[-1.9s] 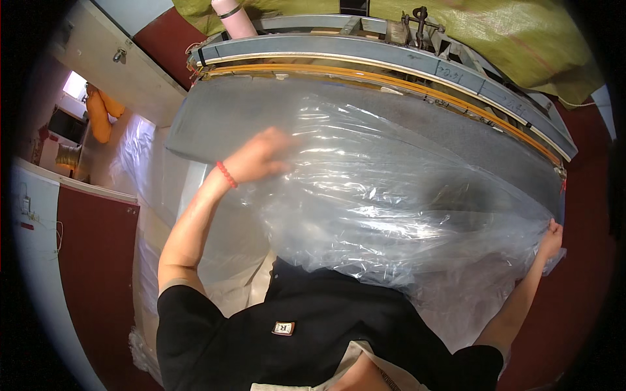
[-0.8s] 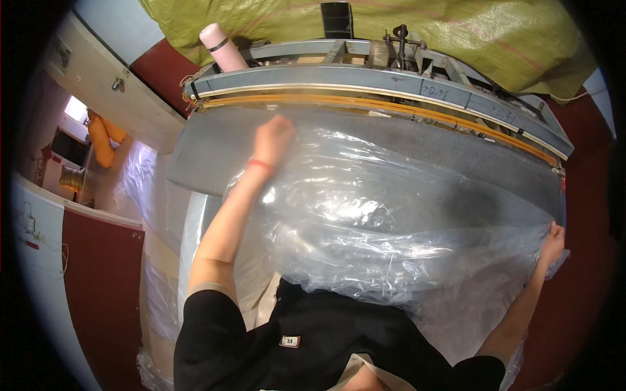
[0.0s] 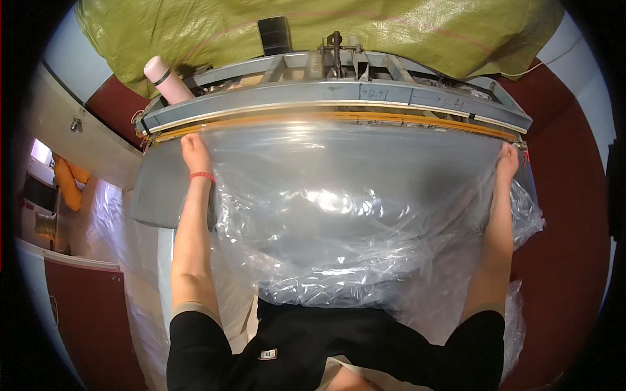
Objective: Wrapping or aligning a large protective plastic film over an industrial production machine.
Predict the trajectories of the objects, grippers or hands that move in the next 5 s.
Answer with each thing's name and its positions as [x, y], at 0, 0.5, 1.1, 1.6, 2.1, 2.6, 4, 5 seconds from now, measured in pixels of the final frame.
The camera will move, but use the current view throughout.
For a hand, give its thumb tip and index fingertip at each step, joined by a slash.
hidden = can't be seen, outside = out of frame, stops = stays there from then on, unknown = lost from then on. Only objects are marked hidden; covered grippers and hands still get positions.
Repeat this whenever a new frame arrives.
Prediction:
clear plastic film sheet: [352, 215] [352, 204] [333, 226] [307, 276] [305, 274] [350, 258] [373, 226] [347, 227]
left hand: [195, 132]/[198, 137] [196, 126]/[194, 133] [206, 156]/[202, 159] [242, 214]/[253, 216] [261, 247]/[252, 231] [184, 258]/[184, 255] [414, 324]/[436, 306] [284, 277]/[299, 257]
right hand: [506, 144]/[504, 146] [501, 133]/[500, 135] [524, 207]/[519, 219] [363, 177]/[357, 156] [330, 140]/[320, 143] [527, 141]/[519, 136] [528, 185]/[529, 190] [529, 182]/[529, 187]

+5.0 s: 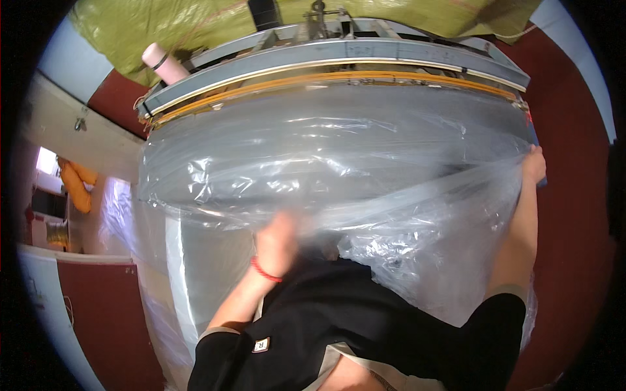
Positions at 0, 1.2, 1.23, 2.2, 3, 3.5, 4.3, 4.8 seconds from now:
clear plastic film sheet: [347, 186] [338, 189] [338, 189] [404, 180] [363, 152] [346, 153] [344, 180] [355, 196]
left hand: [284, 236]/[297, 213] [230, 147]/[228, 144] [229, 144]/[227, 142] [183, 122]/[187, 124] [190, 107]/[193, 113] [190, 110]/[192, 112] [209, 186]/[196, 169] [221, 234]/[212, 228]
right hand: [534, 146]/[535, 152] [541, 151]/[542, 156] [542, 152]/[544, 156] [545, 139]/[542, 141] [503, 94]/[504, 97] [517, 99]/[519, 99] [473, 125]/[479, 130] [509, 144]/[513, 152]

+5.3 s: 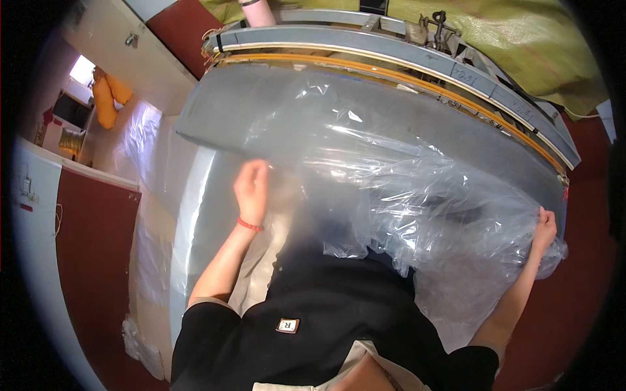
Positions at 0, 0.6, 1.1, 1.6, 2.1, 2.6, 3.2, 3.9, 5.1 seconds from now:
clear plastic film sheet: [391, 200] [398, 199] [403, 196] [416, 181] [410, 164] [406, 168] [436, 227] [465, 341] hidden
left hand: [265, 166]/[264, 161] [309, 96]/[302, 96] [315, 92]/[317, 87] [280, 65]/[280, 70] [266, 57]/[263, 61] [268, 65]/[266, 62] [368, 219]/[378, 208] [379, 220]/[390, 213] [208, 212]/[204, 212]
right hand: [544, 208]/[544, 216] [542, 251]/[541, 259] [545, 250]/[543, 258] [551, 174]/[549, 178] [549, 157]/[549, 162] [572, 205]/[574, 204] [469, 324]/[476, 324] unknown

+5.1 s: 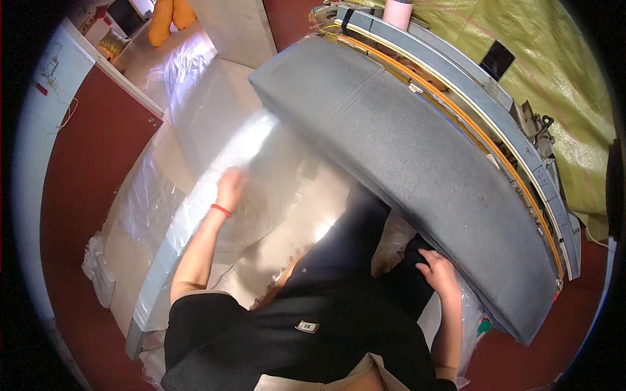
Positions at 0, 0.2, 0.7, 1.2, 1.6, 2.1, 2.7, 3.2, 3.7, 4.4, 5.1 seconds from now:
clear plastic film sheet: [230, 181] [231, 199] [298, 215] [335, 229] [447, 259] [444, 274] [447, 227] [427, 210] [424, 206] [370, 177] [285, 179]
left hand: [245, 180]/[241, 178] [312, 222]/[309, 221] [410, 279]/[415, 270] [478, 237]/[479, 233] [489, 181]/[487, 181] [465, 203]/[464, 200] [227, 8]/[225, 5] [330, 74]/[324, 61] [339, 73]/[333, 57] [293, 87]/[291, 65] [168, 271]/[167, 273]
right hand: [421, 266]/[424, 251] [392, 252]/[394, 230] [430, 250]/[430, 247] [465, 285]/[466, 288] [493, 296]/[499, 291] [495, 321]/[499, 316] [531, 321]/[530, 320] [520, 308]/[524, 305] [544, 277]/[553, 271] [539, 270]/[545, 269] [540, 210]/[553, 198]

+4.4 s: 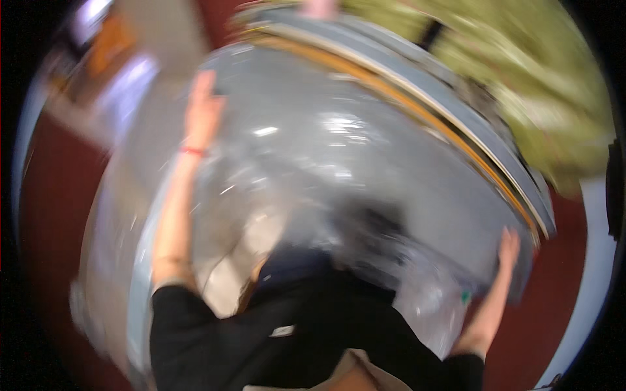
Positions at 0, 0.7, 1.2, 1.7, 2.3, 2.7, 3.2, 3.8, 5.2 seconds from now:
clear plastic film sheet: [303, 176] [228, 193] [174, 230] [227, 232] [504, 283] [482, 276] [433, 234] [431, 219] [335, 185]
left hand: [213, 101]/[207, 80] [144, 309]/[144, 312] [115, 242]/[110, 233] [271, 103]/[292, 79] [445, 87]/[437, 90] [415, 102]/[405, 113] [360, 116]/[354, 123] [347, 102]/[342, 110] [266, 113]/[269, 91]
right hand: [507, 228]/[514, 226] [493, 172]/[506, 158] [443, 178]/[441, 166] [359, 275]/[359, 263] [544, 324]/[543, 325] [542, 309]/[544, 302] [499, 274]/[508, 276] [511, 228]/[515, 233] [523, 239]/[523, 244]

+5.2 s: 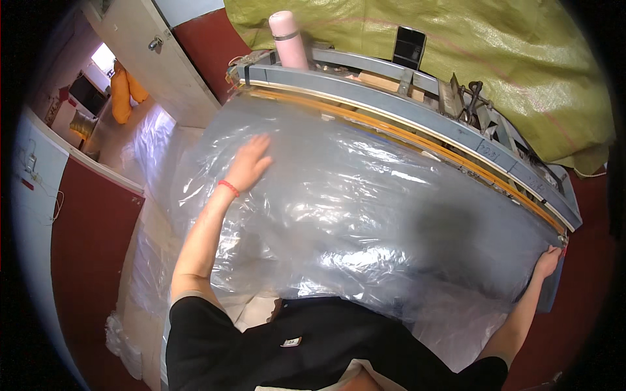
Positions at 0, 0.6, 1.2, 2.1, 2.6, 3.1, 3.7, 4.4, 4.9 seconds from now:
clear plastic film sheet: [342, 220] [361, 229] [413, 242] [423, 223] [390, 245] [333, 246] [396, 253] [346, 237] [348, 240]
left hand: [270, 162]/[270, 141] [295, 137]/[290, 135] [284, 91]/[285, 94] [274, 94]/[275, 97] [295, 140]/[295, 139] [262, 167]/[252, 135] [452, 219]/[452, 209] [159, 131]/[158, 127] [181, 174]/[189, 166]
right hand: [553, 244]/[554, 250] [563, 285]/[561, 285] [572, 283]/[573, 277] [568, 235]/[564, 235] [582, 264]/[586, 261] [380, 172]/[384, 174] [514, 222]/[513, 223] [554, 270]/[553, 274] [555, 271]/[553, 276]

